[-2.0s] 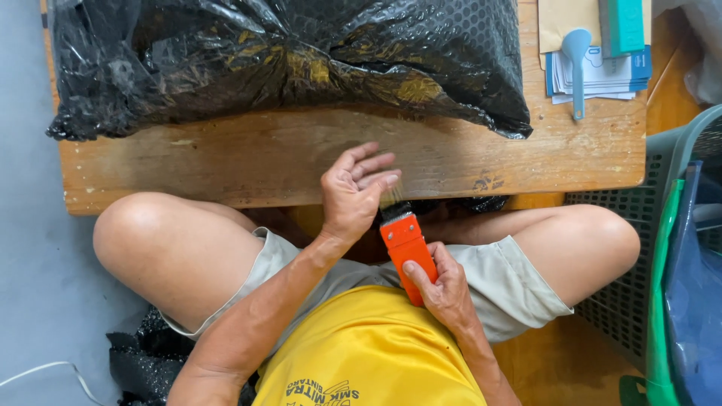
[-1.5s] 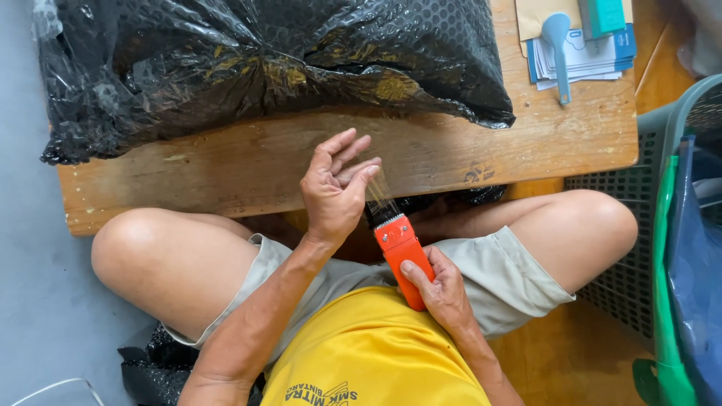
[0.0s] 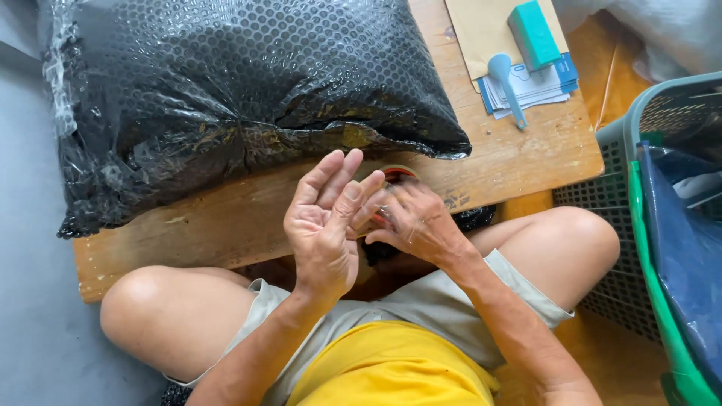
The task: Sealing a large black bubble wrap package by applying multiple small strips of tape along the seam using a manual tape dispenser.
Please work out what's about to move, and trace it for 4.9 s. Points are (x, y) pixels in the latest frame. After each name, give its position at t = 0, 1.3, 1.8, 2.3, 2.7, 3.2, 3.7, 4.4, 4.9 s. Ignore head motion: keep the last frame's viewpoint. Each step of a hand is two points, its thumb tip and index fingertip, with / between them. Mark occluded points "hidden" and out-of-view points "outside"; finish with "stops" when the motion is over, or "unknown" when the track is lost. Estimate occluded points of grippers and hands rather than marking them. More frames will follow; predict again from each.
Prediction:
large black bubble wrap package: (246, 85) (246, 85) (256, 82) (259, 82) (259, 75) (268, 67) (274, 66) (274, 65) (265, 67)
clear tape strip: (367, 203) hidden (447, 133) (452, 123) (457, 124) (442, 126) (443, 126) (448, 118) (446, 117)
left hand: (352, 186)/(337, 158) (428, 139)/(436, 138) (432, 116)/(444, 100) (433, 128)/(449, 94) (433, 123)/(447, 92) (442, 113)/(456, 75) (442, 117)/(458, 55) (451, 119)/(457, 98) (442, 112)/(450, 102)
right hand: (366, 231)/(382, 198) (465, 187)/(470, 187) (444, 137)/(459, 135) (439, 132)/(464, 104) (449, 130)/(494, 89) (450, 116)/(465, 108) (453, 115)/(449, 117) (453, 107)/(485, 102) (450, 98)/(457, 106)

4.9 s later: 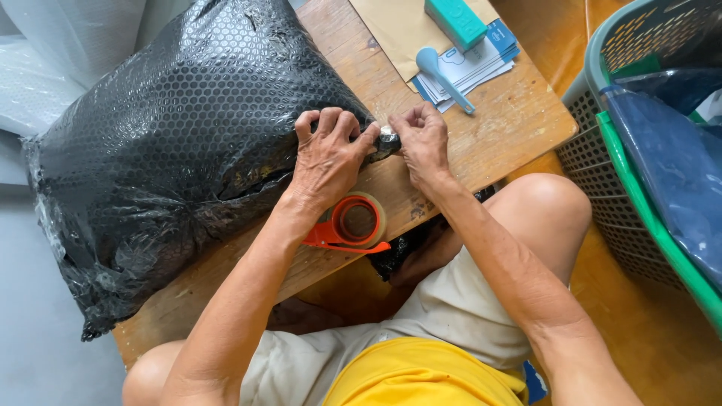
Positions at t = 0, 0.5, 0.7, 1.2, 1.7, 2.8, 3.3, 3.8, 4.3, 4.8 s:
orange tape dispenser: (351, 224) (351, 224) (351, 224) (351, 224) (351, 224) (351, 224) (351, 224) (339, 217) (367, 282) (367, 309)
large black bubble wrap package: (201, 151) (205, 152) (205, 155) (203, 154) (201, 155) (183, 155) (174, 160) (163, 199) stops
left hand: (371, 136)/(376, 125) (373, 148)/(363, 120) (372, 150)/(362, 123) (371, 152)/(366, 123) (367, 151)/(370, 130) (372, 140)/(370, 135) (348, 129)/(341, 107) (293, 174)/(264, 138) (272, 262)/(289, 228) (341, 267)/(331, 242)
right hand: (391, 114)/(401, 119) (369, 155)/(374, 127) (369, 158)/(394, 111) (368, 161)/(376, 138) (378, 153)/(379, 141) (378, 140)/(376, 140) (360, 174)/(376, 123) (340, 244)/(347, 227) (368, 300)/(372, 295) (367, 325)/(374, 321)

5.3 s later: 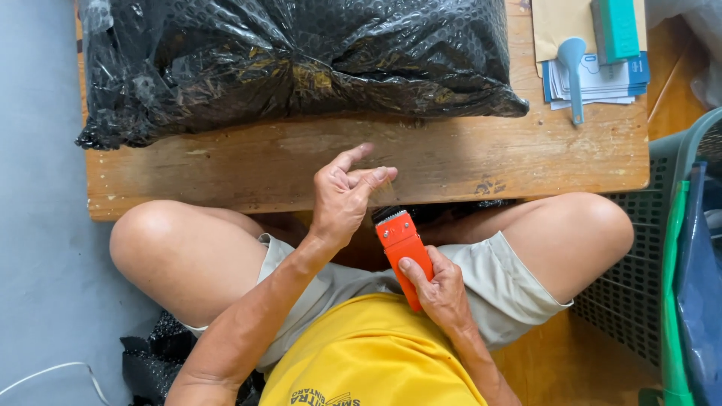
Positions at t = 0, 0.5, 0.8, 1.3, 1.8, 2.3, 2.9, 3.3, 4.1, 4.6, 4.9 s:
orange tape dispenser: (405, 251) (406, 256) (404, 260) (400, 243) (403, 167) (394, 171) stops
large black bubble wrap package: (296, 43) (296, 43) (296, 43) (296, 43) (296, 43) (296, 43) (296, 43) (296, 43) (296, 43) (296, 43) outside
clear tape strip: (385, 194) (380, 195) (377, 199) (393, 206) (400, 190) (406, 186) (427, 142) (442, 111) (413, 73) (418, 55) (418, 49)
left hand: (382, 173)/(369, 146) (378, 170)/(366, 148) (374, 170)/(364, 150) (420, 242)/(441, 223) (386, 202)/(374, 138) (367, 190)/(388, 142) (356, 95)/(336, 51) (395, 71)/(395, 76) (412, 83)/(400, 50) (415, 67)/(403, 38) (414, 56)/(406, 36)
right hand: (402, 263)/(407, 268) (400, 267)/(407, 275) (398, 272)/(407, 280) (398, 248)/(407, 258) (393, 193)/(396, 189) (433, 185)/(428, 185) (539, 132)/(556, 123) (458, 105)/(469, 94) (419, 67)/(432, 67) (433, 53)/(451, 4) (433, 41)/outside

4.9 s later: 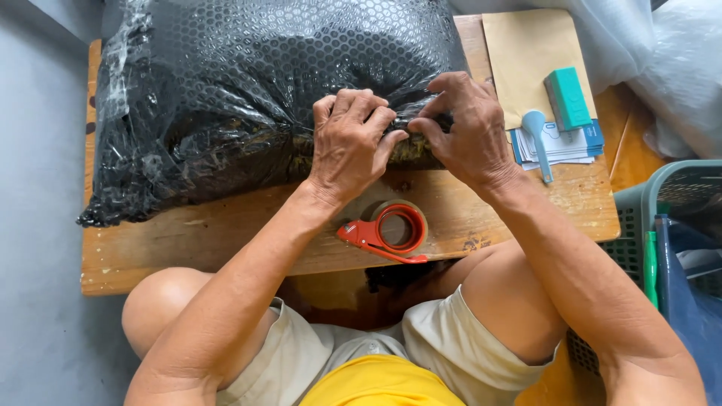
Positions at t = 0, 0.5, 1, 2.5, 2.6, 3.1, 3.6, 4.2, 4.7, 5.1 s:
orange tape dispenser: (387, 231) (387, 231) (387, 231) (387, 231) (387, 231) (387, 231) (387, 231) (396, 241) (413, 296) (410, 306)
large black bubble wrap package: (284, 92) (291, 95) (293, 92) (287, 83) (287, 86) (288, 88) (275, 94) (291, 138) stops
left hand: (400, 131)/(393, 117) (398, 109)/(378, 104) (394, 96)/(372, 99) (397, 151)/(405, 119) (398, 150)/(405, 120) (380, 140)/(405, 114) (380, 157)/(394, 105) (331, 196)/(333, 165) (396, 255)/(394, 231) (390, 246)/(387, 221)
right hand: (415, 119)/(430, 86) (409, 113)/(433, 73) (409, 102)/(439, 70) (411, 161)/(437, 73) (403, 156)/(438, 74) (429, 137)/(432, 73) (425, 154)/(432, 72) (385, 269)/(405, 255) (416, 318)/(412, 304) (412, 327)/(409, 316)

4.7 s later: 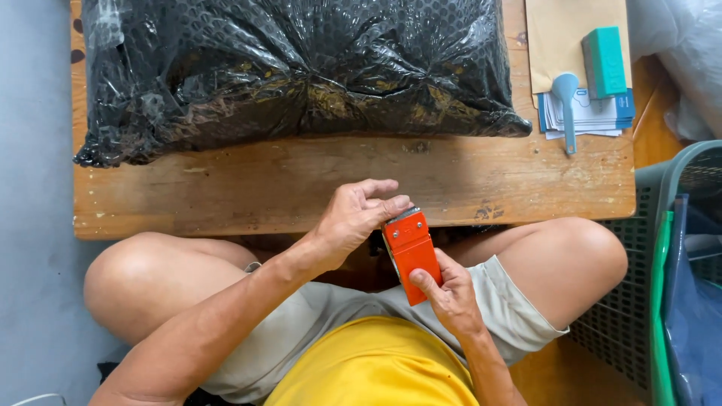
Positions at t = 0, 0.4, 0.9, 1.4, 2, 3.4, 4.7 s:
orange tape dispenser: (411, 253) (407, 263) (405, 265) (414, 205) stops
large black bubble wrap package: (296, 56) (296, 56) (296, 56) (296, 56) (296, 56) (296, 56) (298, 29)
clear tape strip: hidden (394, 208) hidden hidden (398, 165) (386, 103) (371, 76)
left hand: (399, 207)/(396, 186) (392, 200)/(390, 175) (402, 211)/(405, 169) (413, 210)/(397, 146) (362, 169)/(348, 123) (363, 104)/(332, 65) (362, 68)/(325, 14)
right hand: (412, 275)/(409, 261) (407, 283)/(404, 273) (401, 276)/(400, 281) (398, 225)/(402, 206) (413, 176)/(417, 175) (412, 107)/(452, 79) (376, 77)/(430, 36)

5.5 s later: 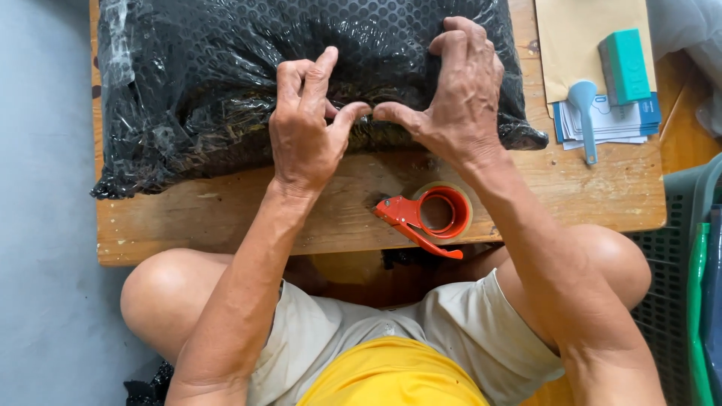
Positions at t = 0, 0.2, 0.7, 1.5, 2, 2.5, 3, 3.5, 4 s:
orange tape dispenser: (429, 215) (429, 215) (429, 215) (432, 258) (426, 283) (412, 292) (406, 250) (420, 225) (428, 229)
large black bubble wrap package: (307, 68) (306, 64) (304, 71) (310, 93) stops
clear tape strip: (372, 106) (371, 104) (391, 106) (372, 136) (372, 136) (372, 136) hidden hidden hidden
clear tape strip: hidden hidden hidden hidden hidden (391, 223) (406, 240) (407, 208) (440, 195)
left hand: (360, 104)/(334, 50) (347, 108)/(332, 54) (378, 127)/(389, 92) (350, 196)/(366, 171) (413, 234)/(399, 216) (380, 188)/(366, 168) (445, 298)/(456, 283) (385, 211)/(375, 166) (429, 176)/(396, 140)
right hand: (368, 112)/(433, 50) (391, 115)/(433, 56) (407, 91)/(431, 58) (435, 278)/(434, 266) (422, 297)/(417, 290) (416, 304)/(419, 308) (433, 280)/(431, 279) (389, 261)/(416, 217) (462, 204)/(463, 201)

